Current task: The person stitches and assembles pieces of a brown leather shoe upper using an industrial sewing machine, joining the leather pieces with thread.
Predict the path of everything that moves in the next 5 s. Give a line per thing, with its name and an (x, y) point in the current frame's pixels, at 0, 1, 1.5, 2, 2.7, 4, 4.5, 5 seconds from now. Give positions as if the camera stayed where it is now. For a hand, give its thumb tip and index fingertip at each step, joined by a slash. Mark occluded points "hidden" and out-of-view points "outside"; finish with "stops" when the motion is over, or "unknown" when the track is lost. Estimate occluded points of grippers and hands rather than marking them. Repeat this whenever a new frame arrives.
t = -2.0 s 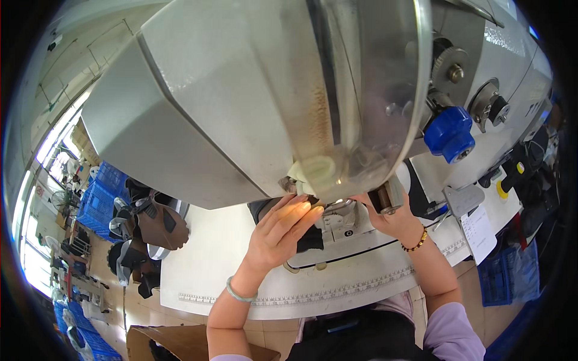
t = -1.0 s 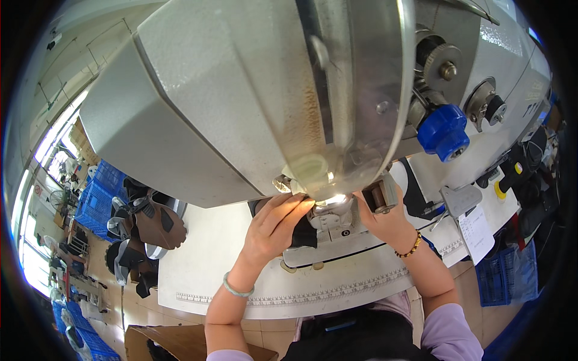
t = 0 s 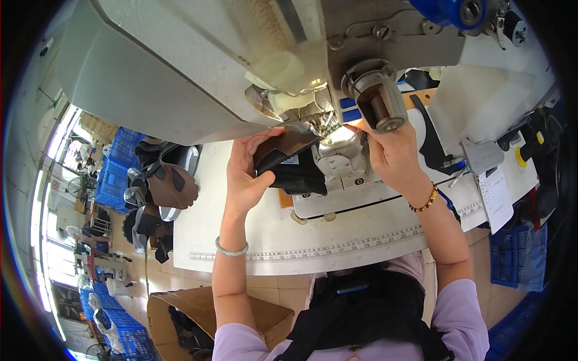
brown and black leather shoe upper: (289, 161) (288, 164) (287, 162) (255, 170) (250, 173) (252, 198) (253, 191) (250, 193)
left hand: (269, 176)/(267, 129) (288, 165)/(303, 141) (283, 166)/(301, 141) (305, 191)/(315, 146) (305, 195)/(297, 158) (311, 204)/(303, 174) (317, 187)/(326, 165) (324, 191)/(330, 165)
right hand: (372, 133)/(353, 122) (371, 128)/(355, 114) (367, 124)/(357, 115) (356, 113)/(344, 112) (344, 190)/(345, 174) (331, 198)/(321, 197) (329, 184)/(323, 186) (332, 195)/(327, 190)

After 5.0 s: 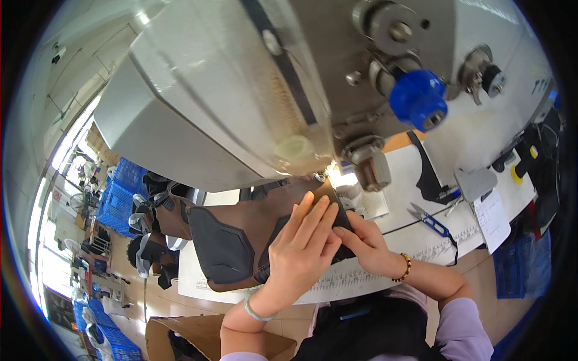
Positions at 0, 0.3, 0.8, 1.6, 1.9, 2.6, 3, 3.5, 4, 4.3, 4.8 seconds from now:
brown and black leather shoe upper: (262, 230) (263, 229) (266, 222) (263, 217) (261, 217) (267, 215) (279, 244) (277, 247) (291, 253) stops
left hand: (328, 229)/(334, 206) (328, 227)/(333, 205) (324, 221)/(328, 198) (314, 201)/(318, 189) (315, 202)/(315, 193) (312, 247)/(294, 200) (279, 296)/(267, 252) (314, 197)/(306, 166) (319, 201)/(315, 175) stops
right hand: (335, 232)/(331, 227) (337, 230)/(331, 225) (335, 225)/(330, 220) (332, 227)/(329, 218) (324, 236)/(333, 228) (329, 234)/(329, 219) (348, 220)/(339, 201) (343, 209)/(338, 209) (353, 209)/(347, 205) (352, 209)/(344, 200) (355, 205)/(348, 197)

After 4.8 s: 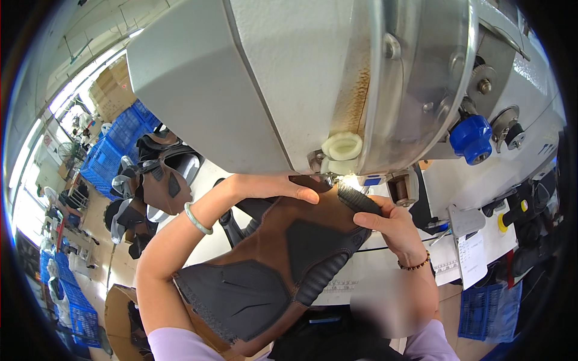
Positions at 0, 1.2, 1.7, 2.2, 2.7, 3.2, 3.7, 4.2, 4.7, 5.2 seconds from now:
brown and black leather shoe upper: (278, 251) (279, 248) (276, 231) (268, 215) (275, 206) (276, 209) (268, 207) (272, 214) (269, 202) (271, 199)
left hand: (322, 203)/(315, 178) (245, 341)/(244, 307) (212, 285)/(218, 261) (192, 232)/(209, 211) (304, 262)/(313, 238) (318, 234)/(328, 215) (319, 233)/(328, 213) (324, 235)/(329, 214) (315, 228)/(321, 211) (314, 225)/(322, 210)
right hand: (355, 218)/(348, 208) (362, 199)/(356, 198) (359, 203)/(353, 202) (345, 213)/(341, 207) (350, 229)/(342, 216) (346, 230)/(340, 218) (339, 225)/(335, 210) (343, 226)/(338, 214) (342, 225)/(338, 218) (342, 226)/(340, 224)

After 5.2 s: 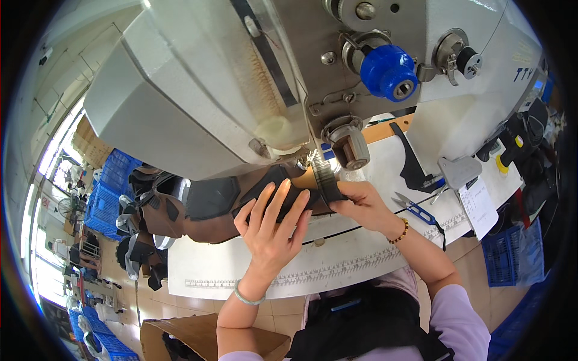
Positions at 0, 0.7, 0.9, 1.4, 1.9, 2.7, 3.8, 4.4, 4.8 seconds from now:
left hand: (303, 212)/(304, 195) (306, 208)/(306, 192) (302, 205)/(302, 189) (294, 208)/(301, 194) (292, 207)/(298, 194) (293, 218)/(302, 196) (294, 207)/(298, 181) (292, 205)/(296, 179) (290, 203)/(296, 178)
right hand: (331, 207)/(330, 205) (324, 205)/(320, 195) (321, 203)/(317, 195) (323, 207)/(315, 197) (321, 205)/(312, 196) (330, 208)/(318, 200) (340, 196)/(326, 193) (334, 200)/(320, 193) (331, 199)/(319, 193)

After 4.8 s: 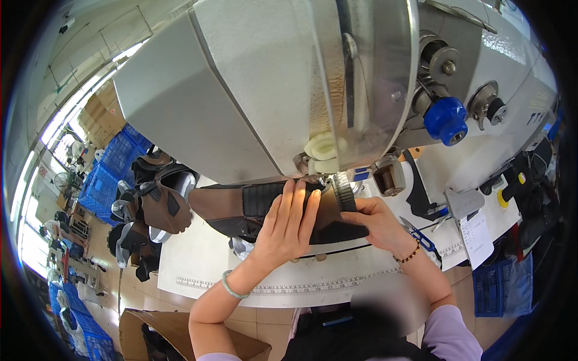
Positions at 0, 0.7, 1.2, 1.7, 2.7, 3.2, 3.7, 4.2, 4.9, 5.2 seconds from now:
brown and black leather shoe upper: (269, 210) (271, 210) (275, 209) (276, 210) (275, 207) (278, 208) (282, 209) stops
left hand: (302, 216)/(311, 191) (307, 231)/(318, 196) (306, 219)/(319, 197) (306, 229)/(314, 196) (306, 215)/(314, 191) (311, 226)/(313, 193) (305, 218)/(315, 202) (304, 213)/(312, 202) (313, 219)/(317, 202) (314, 224)/(315, 203)
right hand: (341, 216)/(330, 209) (334, 216)/(329, 218) (334, 219)/(324, 215) (339, 213)/(327, 210) (349, 208)/(338, 207) (351, 210)/(339, 207) (344, 217)/(333, 208) (350, 219)/(339, 209) stops

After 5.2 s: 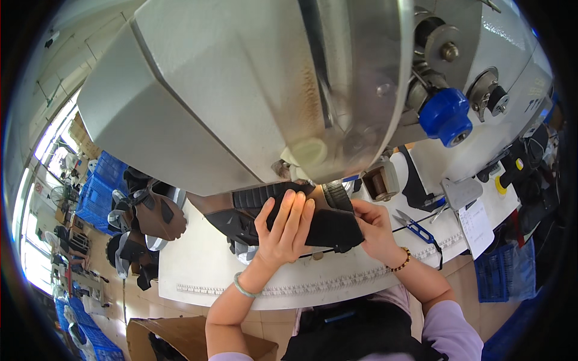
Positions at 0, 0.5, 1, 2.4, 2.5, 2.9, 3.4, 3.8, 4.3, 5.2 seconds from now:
left hand: (306, 224)/(305, 203) (307, 225)/(316, 215) (295, 232)/(315, 213) (294, 225)/(315, 202) (291, 224)/(312, 200) (316, 227)/(323, 210) (310, 225)/(322, 206) (310, 230)/(325, 209) (309, 235)/(325, 207) (323, 224)/(328, 206)
right hand: (345, 219)/(334, 203) (341, 226)/(329, 203) (339, 222)/(330, 213) (335, 211)/(338, 216) (334, 210)/(336, 215) (342, 212)/(334, 213) (341, 208)/(335, 213) (344, 211)/(341, 214) (353, 229)/(339, 213) (344, 220)/(349, 223)

